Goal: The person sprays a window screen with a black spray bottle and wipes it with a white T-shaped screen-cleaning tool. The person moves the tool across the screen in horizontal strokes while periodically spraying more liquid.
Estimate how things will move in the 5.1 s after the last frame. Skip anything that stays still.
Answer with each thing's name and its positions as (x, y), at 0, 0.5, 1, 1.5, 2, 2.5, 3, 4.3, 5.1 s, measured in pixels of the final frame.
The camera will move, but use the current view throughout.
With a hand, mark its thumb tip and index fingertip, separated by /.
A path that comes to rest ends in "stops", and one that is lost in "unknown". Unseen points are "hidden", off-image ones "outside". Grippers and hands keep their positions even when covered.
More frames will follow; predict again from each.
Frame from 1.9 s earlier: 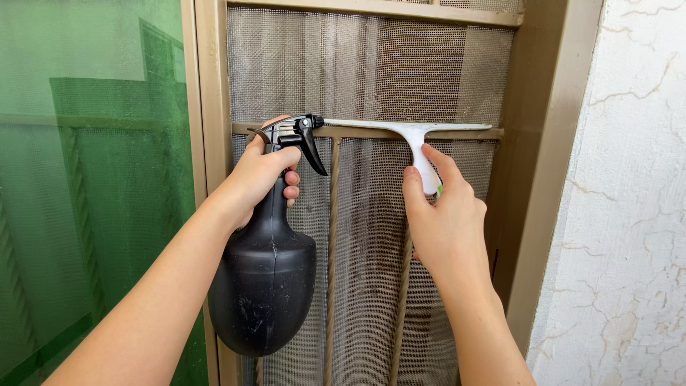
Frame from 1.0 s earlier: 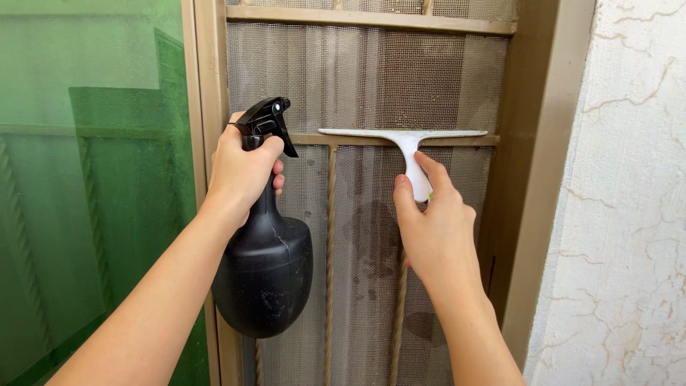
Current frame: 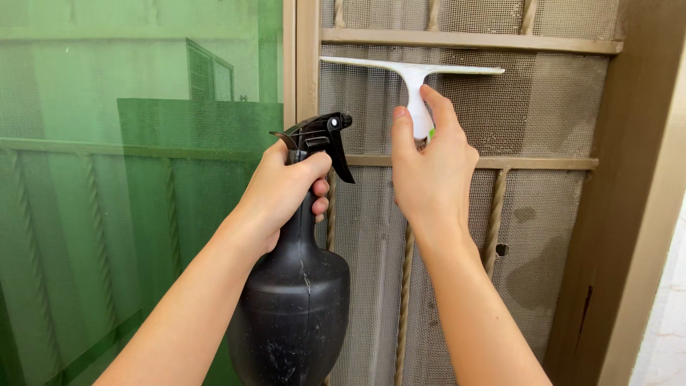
black spray bottle: (295, 259) (299, 263) (300, 266) (299, 268) (300, 270) (301, 270) (299, 270) (301, 271) (294, 283)
white T-shaped squeegee with green handle: (416, 96) (414, 102) (407, 128) (401, 151) (401, 176) (410, 168) (417, 111) (419, 86) (410, 144)
left hand: (330, 162)/(321, 161) (330, 167)/(323, 164) (326, 170)/(317, 167) (324, 175)/(317, 171) (325, 178)/(317, 174) (324, 183)/(318, 175) (322, 184)/(314, 173) (327, 186)/(321, 174) (315, 196)/(309, 193)
right hand: (398, 100)/(426, 73) (401, 114)/(423, 90) (393, 148)/(417, 123) (387, 174)/(411, 149) (384, 196)/(413, 170) (397, 183)/(420, 159) (406, 126)/(428, 105) (406, 108)/(433, 83) (401, 168)/(421, 146)

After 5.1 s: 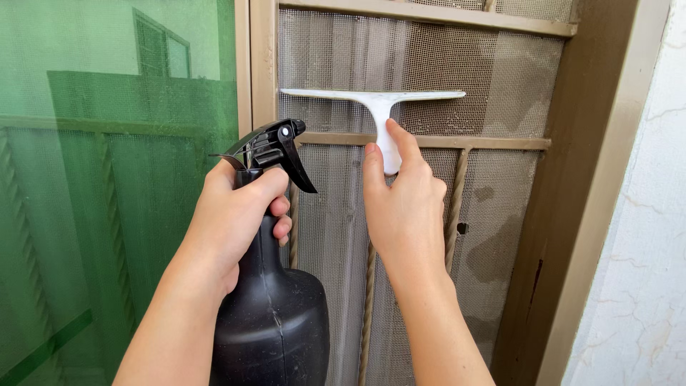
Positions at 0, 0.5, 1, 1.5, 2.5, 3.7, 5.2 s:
black spray bottle: (265, 270) (252, 288) (234, 294) (226, 276) (241, 227) (252, 260) (276, 284)
white T-shaped squeegee with green handle: (383, 123) (371, 150) (355, 160) (354, 154) (376, 73) (373, 135) (378, 185)
left hand: (285, 178)/(278, 176) (274, 192)/(265, 190) (260, 195)/(249, 196) (253, 170)/(239, 176) (260, 130)/(251, 135) (275, 173)/(264, 176) (299, 202)/(289, 205)
right hand: (375, 148)/(394, 125) (362, 171)/(381, 148) (333, 169)/(361, 155) (330, 173)/(362, 149) (352, 95)/(384, 68) (357, 164)/(383, 134) (364, 211)/(386, 180)

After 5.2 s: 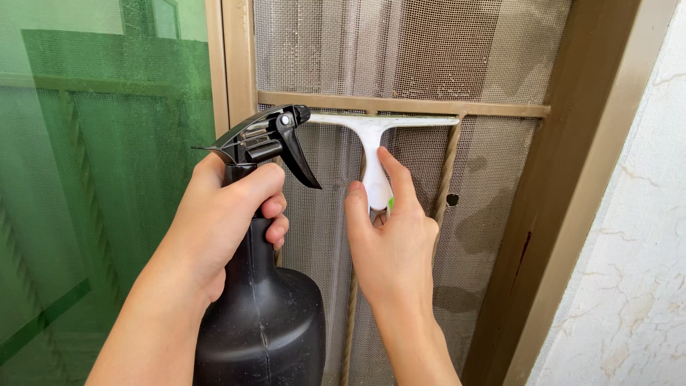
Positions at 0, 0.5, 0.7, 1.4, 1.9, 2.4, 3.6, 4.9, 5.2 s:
black spray bottle: (255, 268) (252, 269) (252, 266) (253, 262) (253, 261) (252, 262) (254, 256) (271, 262) (273, 262)
white T-shaped squeegee with green handle: (373, 155) (373, 149) (368, 144) (368, 128) (371, 116) (376, 115) (393, 121) (422, 137) (413, 120)
left hand: (281, 175)/(270, 179) (279, 176)/(270, 182) (279, 174)/(270, 180) (280, 170)/(269, 173) (280, 169)/(271, 169) (278, 169)/(272, 172) (282, 167)/(273, 167) (301, 172)/(287, 174) (303, 169)/(289, 176)
right hand: (356, 186)/(383, 151) (353, 181)/(383, 148) (351, 175)/(380, 136) (351, 158)/(382, 127) (348, 120)/(381, 107) (350, 111)/(380, 108) (372, 122)/(397, 114) (406, 152)/(430, 135) (396, 121)/(417, 116)

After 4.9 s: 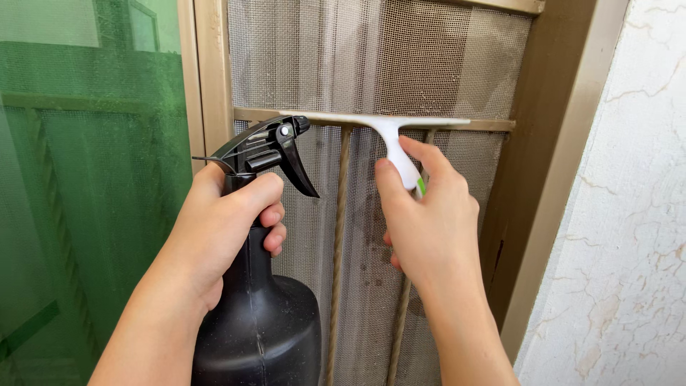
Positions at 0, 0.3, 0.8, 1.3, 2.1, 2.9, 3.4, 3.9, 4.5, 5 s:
black spray bottle: (252, 273) (254, 273) (254, 275) (255, 281) (230, 314) (230, 343) (240, 360) (234, 364) (232, 369) (247, 371)
white T-shaped squeegee with green handle: (394, 149) (386, 134) (383, 161) (386, 165) (371, 214) (366, 229) (369, 228) (369, 244) (362, 300) (399, 286)
left hand: (280, 184)/(266, 186) (282, 181)/(269, 188) (283, 188)/(270, 190) (285, 193)/(269, 194) (260, 213)/(246, 215) (256, 238)/(243, 241) (266, 258)/(255, 265) (259, 265)/(250, 270) (259, 268)/(240, 268) (274, 267)/(259, 271)
right hand: (380, 164)/(403, 147) (370, 134)/(390, 129) (368, 167)/(390, 161) (371, 177)/(394, 164) (356, 231)/(378, 212) (351, 245)/(372, 222) (356, 251)/(375, 223) (355, 270)/(375, 249) (351, 328)/(370, 298) (387, 316)/(408, 285)

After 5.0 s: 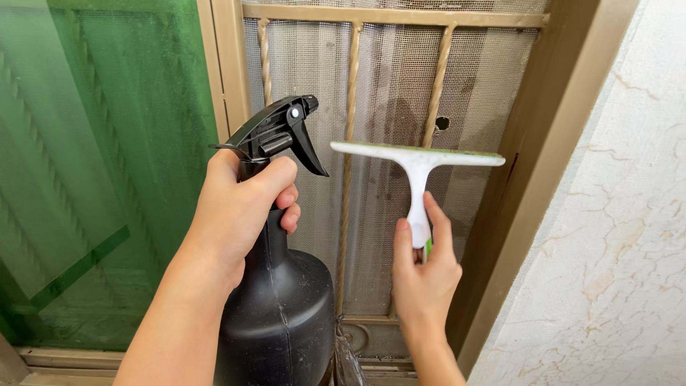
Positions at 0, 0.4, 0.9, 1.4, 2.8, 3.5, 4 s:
black spray bottle: (270, 255) (274, 244) (282, 242) (304, 248) (341, 266) (333, 253) (301, 252)
white T-shaped squeegee with green handle: (418, 195) (439, 160) (434, 165) (395, 187) (397, 203) (400, 190) (439, 185)
left hand: (292, 165)/(277, 170) (297, 152)/(286, 161) (311, 151)/(301, 153) (329, 151)/(320, 143) (405, 212)/(328, 162) (373, 193)/(342, 154) (327, 158)/(317, 162)
right hand: (403, 222)/(427, 195) (412, 183)/(450, 153) (405, 188)/(406, 192) (364, 211)/(360, 206) (345, 253)/(357, 227) (342, 234)/(357, 212) (394, 191)/(416, 190)

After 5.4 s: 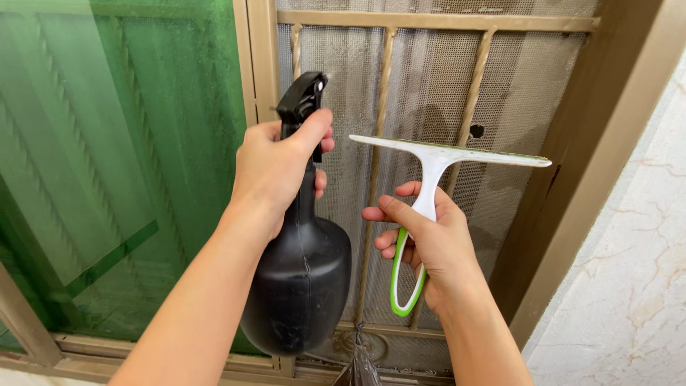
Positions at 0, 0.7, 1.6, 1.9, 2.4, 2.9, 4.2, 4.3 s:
black spray bottle: (299, 223) (286, 244) (298, 229) (319, 236) (337, 238) (341, 266) (295, 294) (294, 297)
white T-shaped squeegee with green handle: (429, 190) (424, 195) (427, 193) (427, 183) (435, 189) (434, 195) (358, 223) (355, 225)
left hand: (326, 112)/(326, 141) (299, 144)/(294, 174) (316, 145)/(313, 152) (343, 143)/(346, 155) (375, 130)/(385, 151) (378, 158)/(380, 187) (315, 191)/(308, 223) (312, 192)/(306, 224)
right hand: (389, 199)/(399, 193) (387, 203)/(395, 197) (388, 200)/(395, 198) (388, 191)/(394, 187) (396, 195)/(401, 188) (397, 200)/(400, 196) (310, 237)/(329, 232) (309, 241)/(328, 232)

